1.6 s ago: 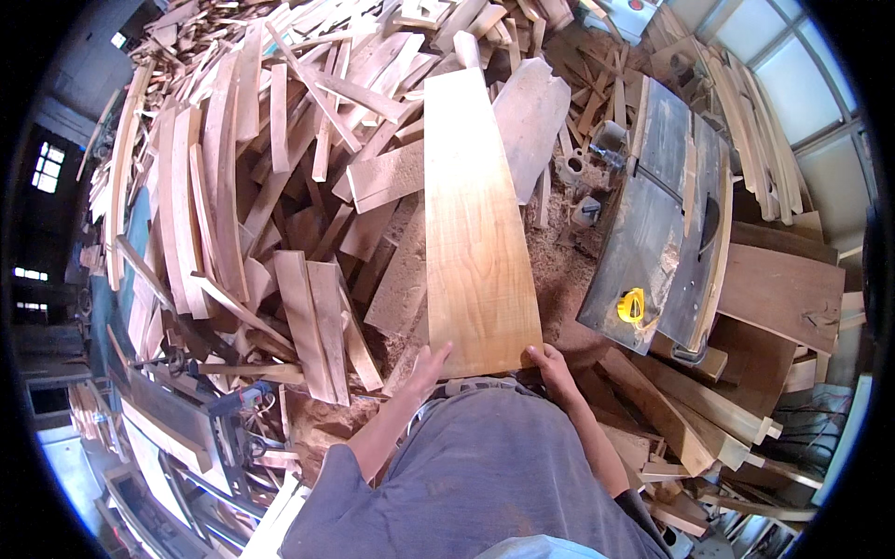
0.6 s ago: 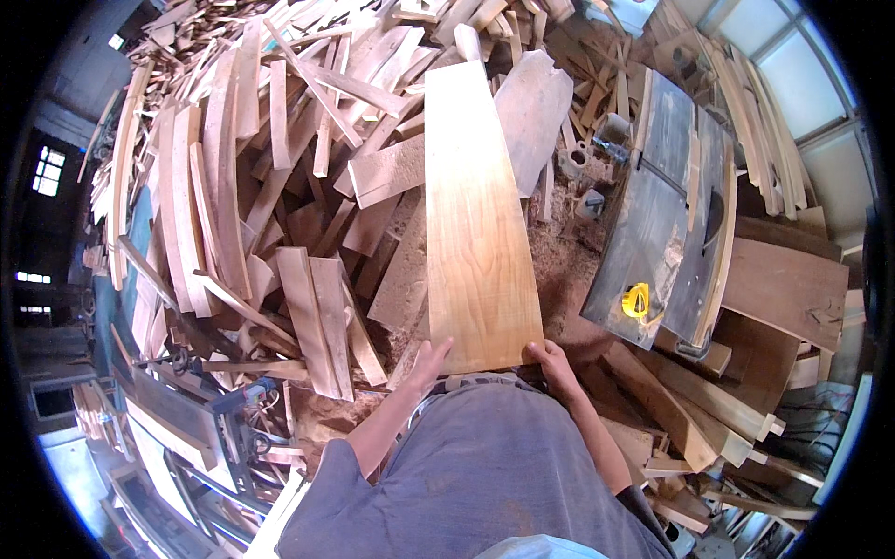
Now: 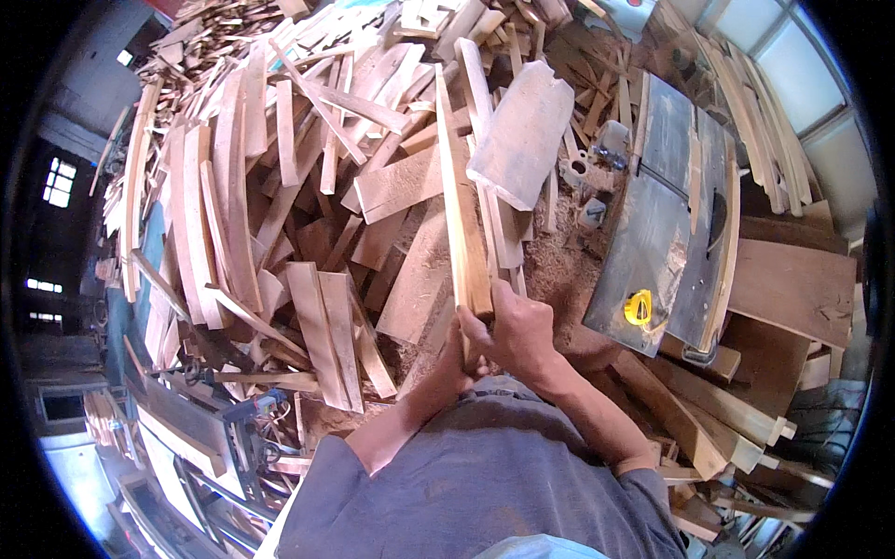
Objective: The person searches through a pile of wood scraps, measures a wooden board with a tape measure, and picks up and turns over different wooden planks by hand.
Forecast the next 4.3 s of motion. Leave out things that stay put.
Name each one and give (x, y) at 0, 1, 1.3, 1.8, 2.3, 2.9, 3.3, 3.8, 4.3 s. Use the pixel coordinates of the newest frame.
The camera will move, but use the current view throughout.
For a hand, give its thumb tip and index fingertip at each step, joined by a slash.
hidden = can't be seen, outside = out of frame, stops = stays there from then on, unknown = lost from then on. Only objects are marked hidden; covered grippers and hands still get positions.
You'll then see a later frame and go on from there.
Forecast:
wide pale wooden board: (461, 203) (466, 194) (473, 196) (471, 196) (470, 195) (467, 195) (454, 225) (473, 194) (510, 275)
left hand: (465, 316)/(497, 327) (483, 322)/(507, 331) (499, 339)/(497, 313) (503, 357)/(506, 310) (472, 304)/(498, 326) (472, 305)/(498, 324) (481, 327)/(491, 335) (503, 325)/(507, 310) (515, 243)/(526, 239)
right hand: (466, 311)/(493, 299) (472, 307)/(491, 254) (487, 294)/(501, 252) (485, 294)/(501, 249) (485, 295)/(501, 250) (481, 296)/(496, 252) (459, 305)/(489, 259) (534, 335)/(550, 290) (589, 441)/(624, 405)

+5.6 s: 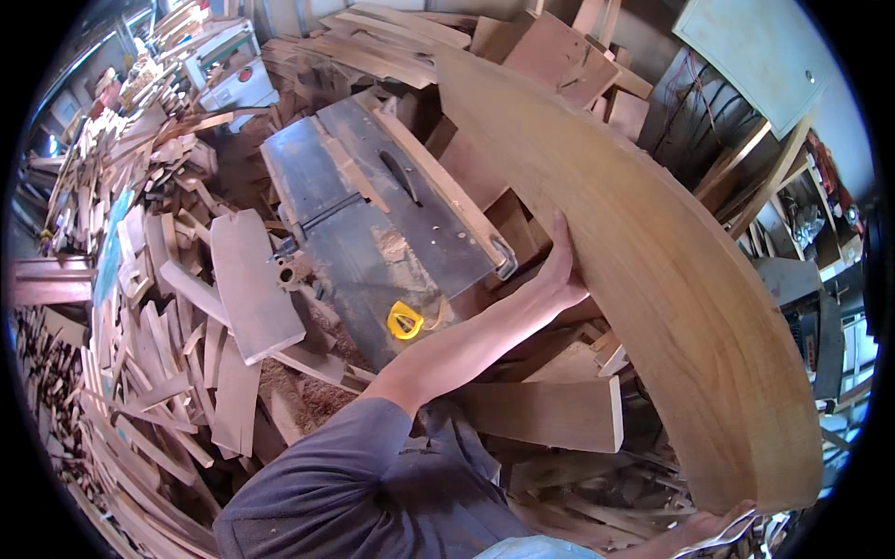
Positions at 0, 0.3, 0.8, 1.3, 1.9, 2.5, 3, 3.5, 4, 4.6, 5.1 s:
wide pale wooden board: (643, 245) (645, 238) (601, 150) (568, 104) (508, 130) (513, 121) stops
left hand: (557, 205)/(598, 223) (566, 212)/(604, 233) (574, 253)/(565, 274) (271, 424)/(277, 433) (331, 444)/(334, 450) (352, 360)/(351, 365) (348, 354)/(344, 370) (344, 363)/(338, 370) (344, 360)/(337, 375) (387, 360)/(368, 359) (349, 482)/(347, 479)
right hand: (747, 498)/(758, 491) (802, 415)/(806, 409) (703, 106)/(714, 107) (637, 22)/(650, 25) (590, 98)/(594, 92) (613, 345)/(633, 342) (608, 344)/(631, 344) (610, 348)/(634, 345) (612, 346)/(634, 347) (614, 342)/(633, 338) (458, 406)/(462, 399)

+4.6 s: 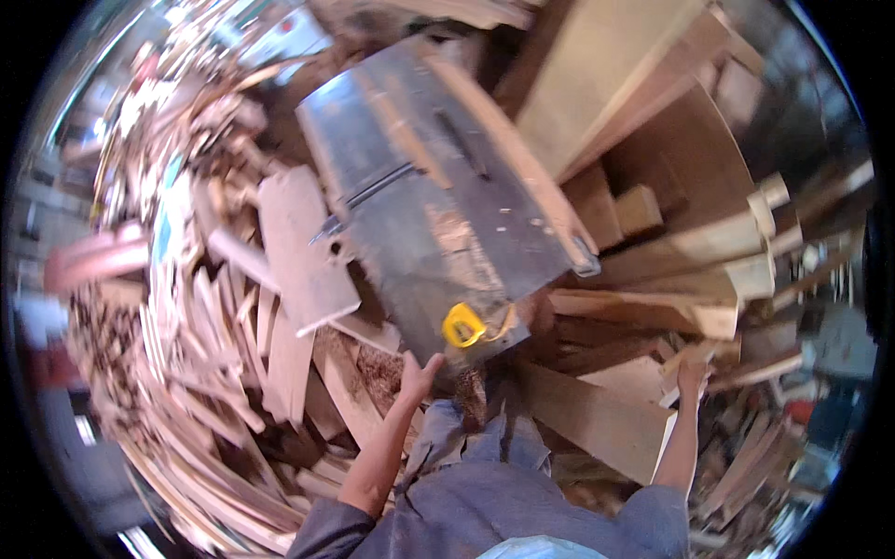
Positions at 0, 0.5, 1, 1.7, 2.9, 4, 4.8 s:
left hand: (439, 355)/(420, 348) (392, 454)/(391, 450) (389, 399)/(388, 403) (402, 320)/(384, 317) (399, 322)/(376, 321) (377, 438)/(379, 438) (406, 435)/(404, 434)
right hand: (684, 358)/(704, 357) (508, 408)/(514, 398) (552, 391)/(555, 396) (569, 222)/(564, 222) (531, 272)/(527, 269) (535, 431)/(543, 428) (532, 378)/(541, 375)

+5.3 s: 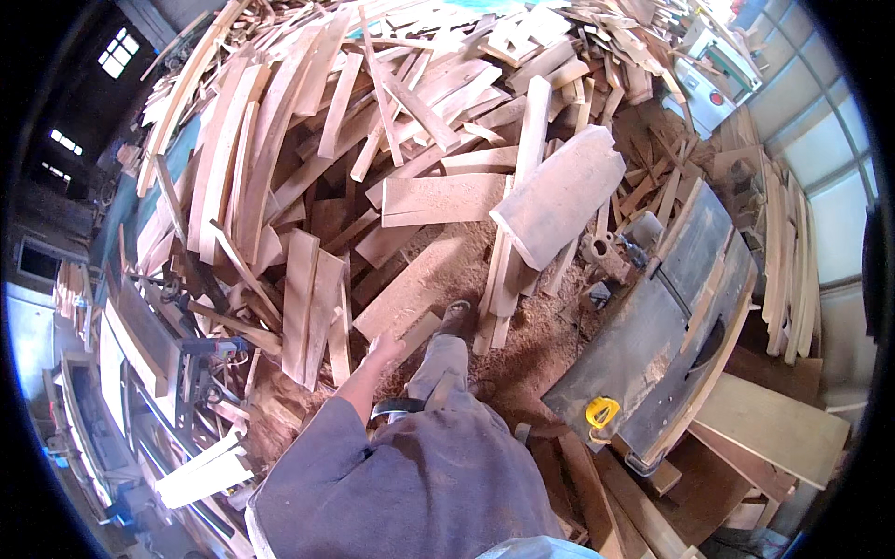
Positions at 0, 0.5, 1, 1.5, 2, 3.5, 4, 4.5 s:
long thin wooden strip: (380, 91) (380, 91) (396, 101) (446, 172) (465, 262) (277, 365) (277, 387) (271, 387)
left hand: (404, 344)/(399, 337) (414, 215)/(394, 204) (422, 168)/(413, 169) (507, 351)/(512, 347) (476, 338)/(480, 339) (288, 350)/(301, 349) (292, 373)/(298, 367) (289, 390)/(299, 373)
right hand: (564, 439)/(563, 441) (545, 435)/(545, 438) (524, 460)/(523, 460) (501, 335)/(497, 336) (522, 426)/(528, 418) (525, 413)/(533, 402) (539, 388)/(553, 380) (537, 356)/(548, 350)

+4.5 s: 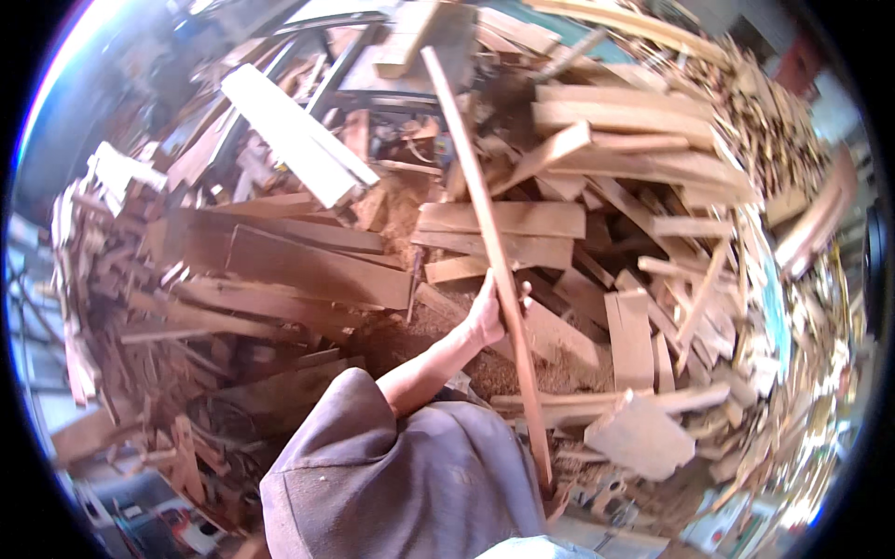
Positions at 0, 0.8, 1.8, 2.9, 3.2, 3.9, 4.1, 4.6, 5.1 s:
long thin wooden strip: (492, 245) (414, 242) (295, 111) hidden hidden hidden hidden hidden hidden
left hand: (492, 266)/(517, 277) (491, 326)/(497, 328) (306, 232)/(292, 231) (493, 335)/(487, 335) (429, 313)/(424, 315) (438, 304)/(432, 304) (435, 308)/(428, 305) (442, 351)/(435, 356) (474, 355)/(469, 356)
right hand: (554, 476)/(561, 483) (582, 429)/(595, 428) (322, 232)/(321, 189) (501, 434)/(509, 430) (489, 426)/(491, 424) (525, 401)/(533, 400) (568, 379)/(576, 381) (661, 341)/(679, 355) (668, 316)/(673, 323)

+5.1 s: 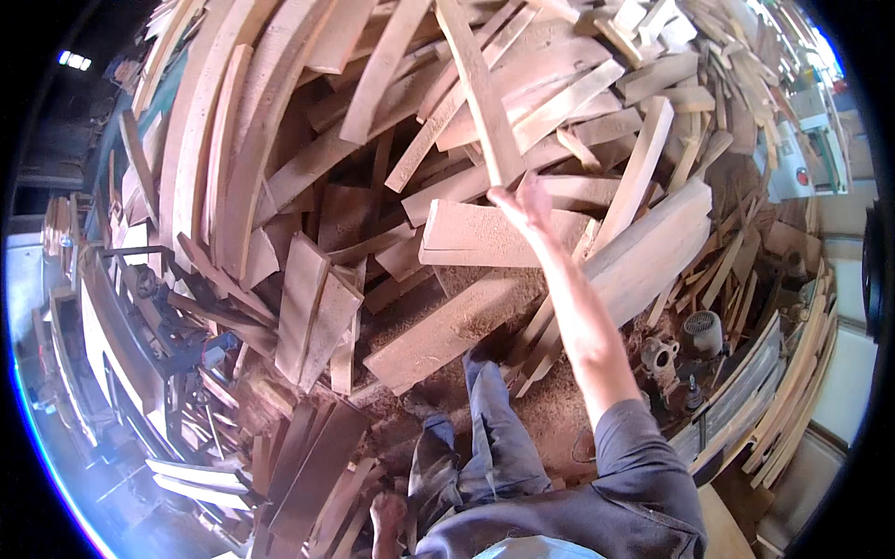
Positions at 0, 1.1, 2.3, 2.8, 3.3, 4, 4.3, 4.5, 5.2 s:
narrow thick wooden plank: (478, 87) (458, 356) (511, 362) (513, 364) (465, 354) (476, 438) (499, 402) (500, 379) (351, 397)
left hand: (399, 487)/(396, 495) (359, 455)/(360, 458) (375, 452)/(374, 456) (379, 453)/(378, 457) (380, 456)/(381, 458) (455, 388)/(464, 386) (490, 326)/(501, 329) (508, 307)/(511, 305) (364, 418)/(409, 396)
right hand: (496, 192)/(515, 178) (530, 444)/(484, 430) (566, 462)/(523, 420) (586, 455)/(522, 430) (501, 445)/(512, 421) (549, 521)/(573, 507) (555, 521)/(571, 511) (569, 515)/(574, 510) (569, 489)/(588, 462)

